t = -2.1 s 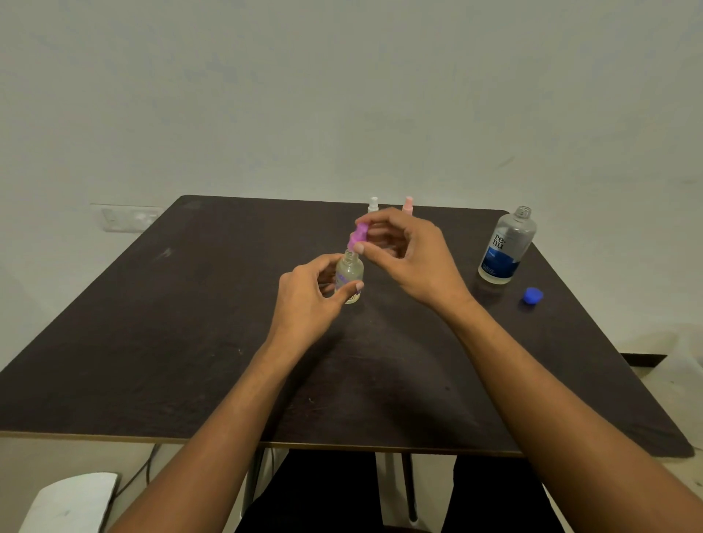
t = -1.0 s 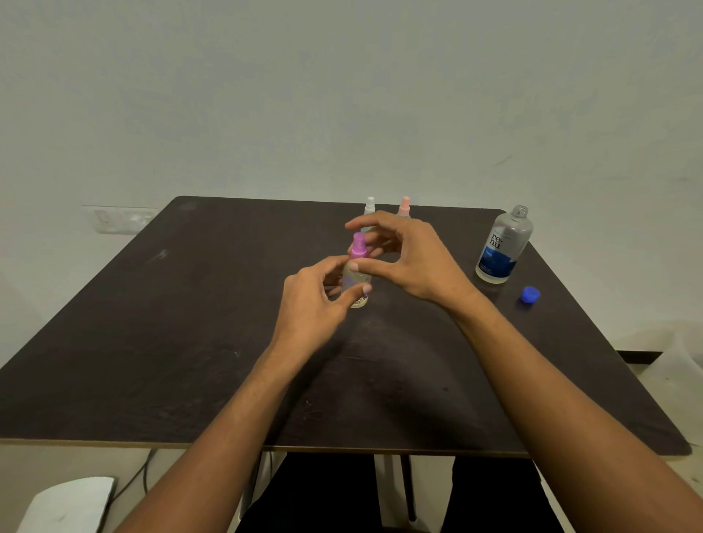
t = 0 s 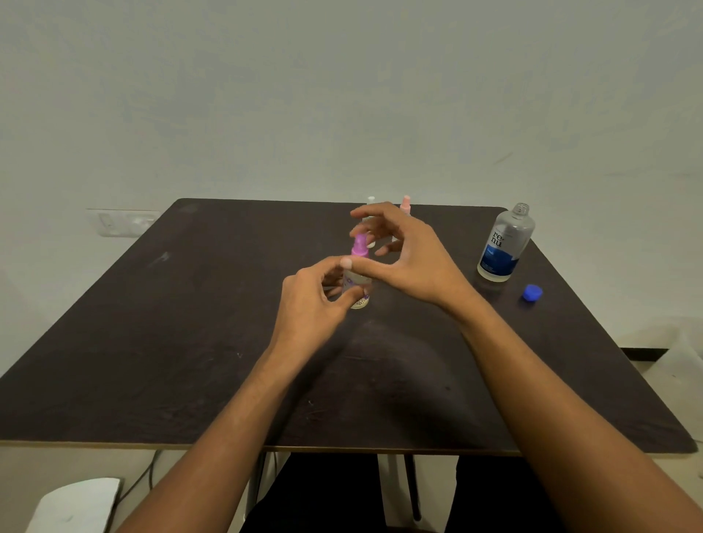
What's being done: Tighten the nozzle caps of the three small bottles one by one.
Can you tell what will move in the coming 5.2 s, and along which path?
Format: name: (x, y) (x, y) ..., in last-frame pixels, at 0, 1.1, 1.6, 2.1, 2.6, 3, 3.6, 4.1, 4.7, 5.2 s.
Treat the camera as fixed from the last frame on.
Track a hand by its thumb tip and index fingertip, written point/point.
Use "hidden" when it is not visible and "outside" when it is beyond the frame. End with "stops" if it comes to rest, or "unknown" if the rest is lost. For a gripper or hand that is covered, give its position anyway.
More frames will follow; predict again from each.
small clear bottle with purple label: (358, 284) (366, 282) (362, 281) (360, 282) (351, 287) (339, 280) (323, 225) (327, 229) stops
purple nozzle cap: (360, 245) (369, 245) (365, 246) (364, 248) (355, 252) (340, 248) (323, 198) (328, 207) stops
left hand: (368, 287)/(357, 257) (379, 285)/(364, 256) (379, 284)/(361, 255) (376, 286)/(361, 256) (364, 291)/(348, 262) (351, 285)/(337, 259) (333, 229)/(322, 213) (336, 234)/(327, 221) (340, 228)/(320, 201) (413, 254)/(402, 226)
right hand: (347, 259)/(353, 216) (350, 260)/(362, 223) (359, 260)/(362, 223) (366, 261)/(363, 226) (348, 267)/(352, 242) (335, 261)/(337, 238) (326, 203)/(325, 194) (335, 207)/(330, 204) (371, 199)/(372, 181) (453, 242)/(455, 214)

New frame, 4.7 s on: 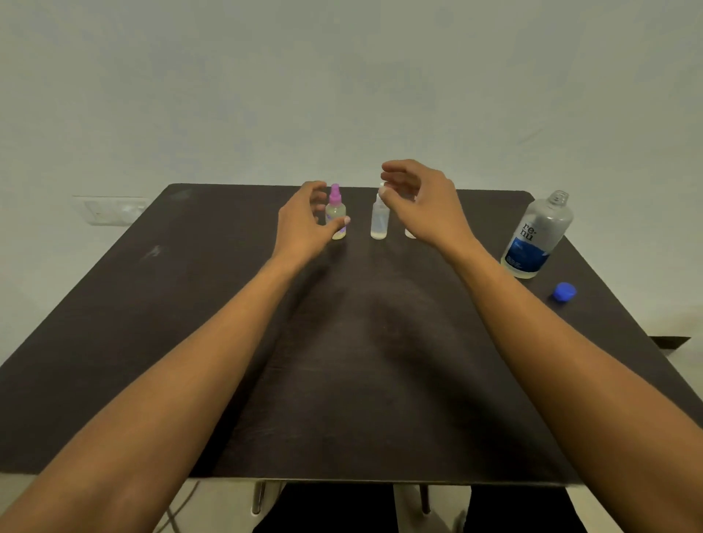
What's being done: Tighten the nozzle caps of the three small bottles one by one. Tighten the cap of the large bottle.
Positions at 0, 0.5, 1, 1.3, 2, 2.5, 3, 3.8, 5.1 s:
large clear bottle with blue label: (537, 236) (537, 236) (537, 236) (537, 236) (539, 238) (499, 234) (446, 253) (444, 270) (464, 282)
blue bottle cap: (564, 292) (564, 292) (564, 292) (564, 292) (567, 291) (567, 243) (534, 222) (474, 226) (495, 227)
left hand: (350, 220)/(326, 189) (439, 256)/(426, 223) (502, 257)/(484, 222) (543, 256)/(510, 214) (558, 252)/(527, 225) (519, 250)/(485, 216) (470, 272)/(436, 233) (463, 293)/(431, 243) (486, 303)/(450, 250)
right hand: (387, 188)/(386, 166) (488, 244)/(490, 209) (568, 248)/(570, 224) (582, 268)/(592, 249) (558, 296)/(563, 277) (553, 249)/(559, 230) (520, 234)/(524, 207) (474, 240)/(458, 219) (477, 243)/(489, 232)

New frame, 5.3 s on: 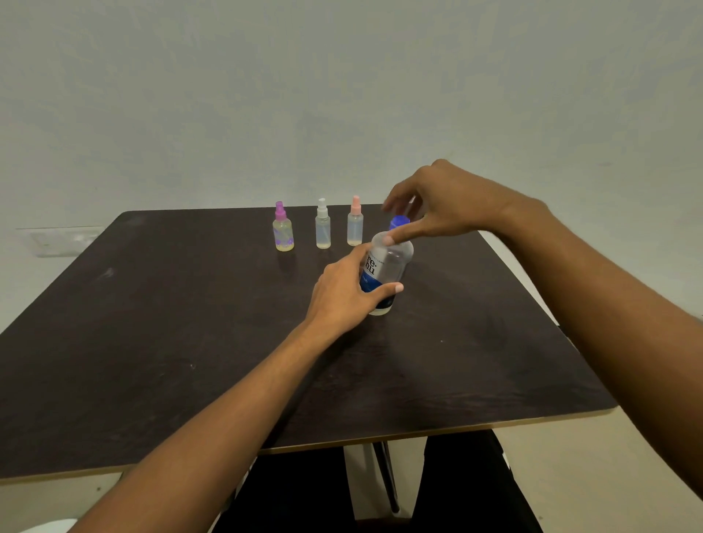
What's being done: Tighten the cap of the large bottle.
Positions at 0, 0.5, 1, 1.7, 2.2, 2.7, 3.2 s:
large clear bottle with blue label: (386, 271) (387, 272) (390, 270) (387, 254) (402, 251) (436, 213) (436, 213)
blue bottle cap: (399, 223) (402, 234) (406, 227) (393, 204) (408, 204) (441, 175) (443, 179)
left hand: (403, 285)/(374, 245) (403, 285)/(375, 245) (407, 284)/(378, 242) (406, 265)/(377, 232) (419, 261)/(395, 230) (449, 223)/(427, 201) (449, 225)/(430, 204)
right hand: (385, 236)/(383, 211) (384, 234)/(405, 232) (403, 236)/(391, 224) (402, 234)/(405, 212) (410, 244)/(417, 221) (440, 208)/(449, 188) (442, 208)/(450, 192)

